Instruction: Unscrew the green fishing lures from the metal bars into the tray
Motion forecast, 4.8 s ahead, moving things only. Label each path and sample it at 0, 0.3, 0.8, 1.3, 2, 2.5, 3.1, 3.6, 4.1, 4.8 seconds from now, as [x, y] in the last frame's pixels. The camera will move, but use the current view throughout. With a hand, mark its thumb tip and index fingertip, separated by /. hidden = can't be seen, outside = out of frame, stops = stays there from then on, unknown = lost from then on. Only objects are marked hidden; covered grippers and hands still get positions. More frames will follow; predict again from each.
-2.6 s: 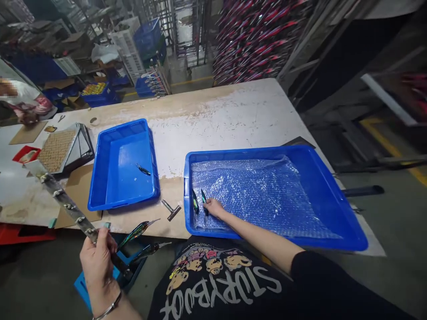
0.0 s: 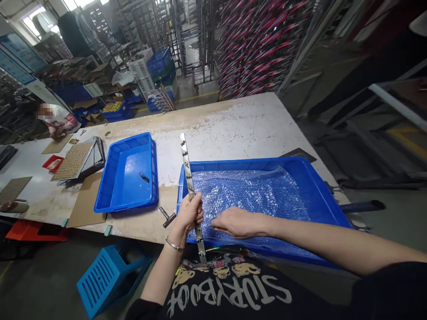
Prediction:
metal bar with wing screws: [192, 196] [199, 193] [169, 199] [154, 200] [174, 200] stops
green fishing lure: hidden hidden hidden hidden [212, 222] [226, 213] [213, 200] [211, 199] [232, 210] [221, 207]
green fishing lure: [223, 250] [218, 247] [196, 251] [212, 233] [228, 233] [240, 233] [228, 215] hidden hidden [237, 222]
green fishing lure: [145, 178] [145, 178] [145, 178] [145, 178] [141, 178] [144, 173] [165, 187] [176, 202] [205, 209] [201, 205]
left hand: [202, 191]/[197, 202] [208, 191]/[203, 202] [176, 190]/[176, 201] [163, 192]/[159, 197] [147, 179]/[148, 179] [150, 173]/[149, 174] [164, 195]/[165, 190] [173, 209]/[175, 205] [198, 207]/[202, 209] [200, 210]/[202, 213]
right hand: [215, 225]/[221, 233] [219, 254]/[219, 250] [199, 250]/[203, 252] [200, 218]/[206, 223] [217, 208]/[221, 214] [243, 207]/[241, 211] [220, 187]/[220, 193] [215, 189]/[216, 195] [237, 200]/[236, 204] [222, 194]/[221, 200]

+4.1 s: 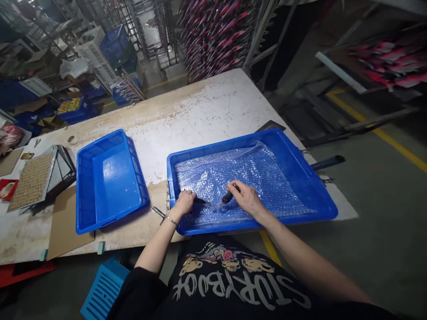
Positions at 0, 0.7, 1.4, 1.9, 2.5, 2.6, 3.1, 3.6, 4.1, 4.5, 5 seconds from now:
green fishing lure: [228, 197] [215, 196] [196, 201] stops
green fishing lure: hidden [234, 203] [209, 205] [179, 179] [182, 181] [180, 183] stops
left hand: [191, 200]/[195, 201] [194, 202]/[196, 204] [192, 215]/[196, 216] [199, 225]/[200, 225] stops
right hand: [228, 185]/[228, 189] [212, 181]/[213, 188] [194, 192]/[197, 194] [184, 187]/[180, 189] [183, 177]/[187, 174] [183, 176]/[185, 178] stops

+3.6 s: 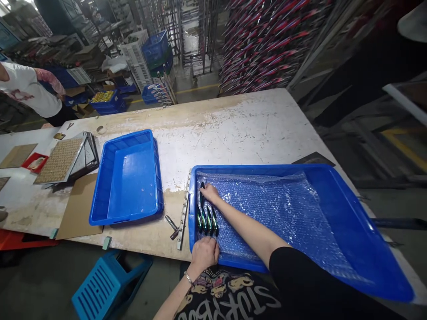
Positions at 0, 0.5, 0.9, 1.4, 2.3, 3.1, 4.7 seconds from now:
metal bar with wing screws: [185, 210] [185, 210] [185, 210] [185, 210] [185, 210] [185, 210] [178, 233]
T-shaped metal wrench: [173, 228] [173, 228] [173, 228] [173, 228] [173, 228] [173, 228] [183, 250]
left hand: [216, 245]/[215, 248] [216, 244]/[215, 248] [216, 245]/[215, 248] [216, 245]/[215, 249] [217, 248]/[218, 249] [190, 246]/[193, 248] outside

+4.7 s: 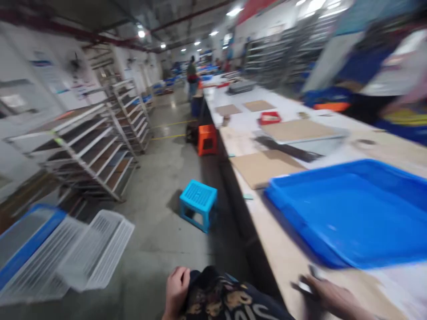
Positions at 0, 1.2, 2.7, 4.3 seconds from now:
metal bar with wing screws: [316, 277] [366, 258] [245, 137] [253, 134]
T-shaped metal wrench: [303, 287] [354, 281] [322, 215] [329, 221]
left hand: [187, 269]/[190, 280] [294, 237]/[289, 240] [248, 137]/[247, 134] [246, 132]/[243, 134]
right hand: [309, 287]/[306, 283] [351, 257]/[346, 255] [313, 207]/[313, 214] [320, 218]/[319, 218]

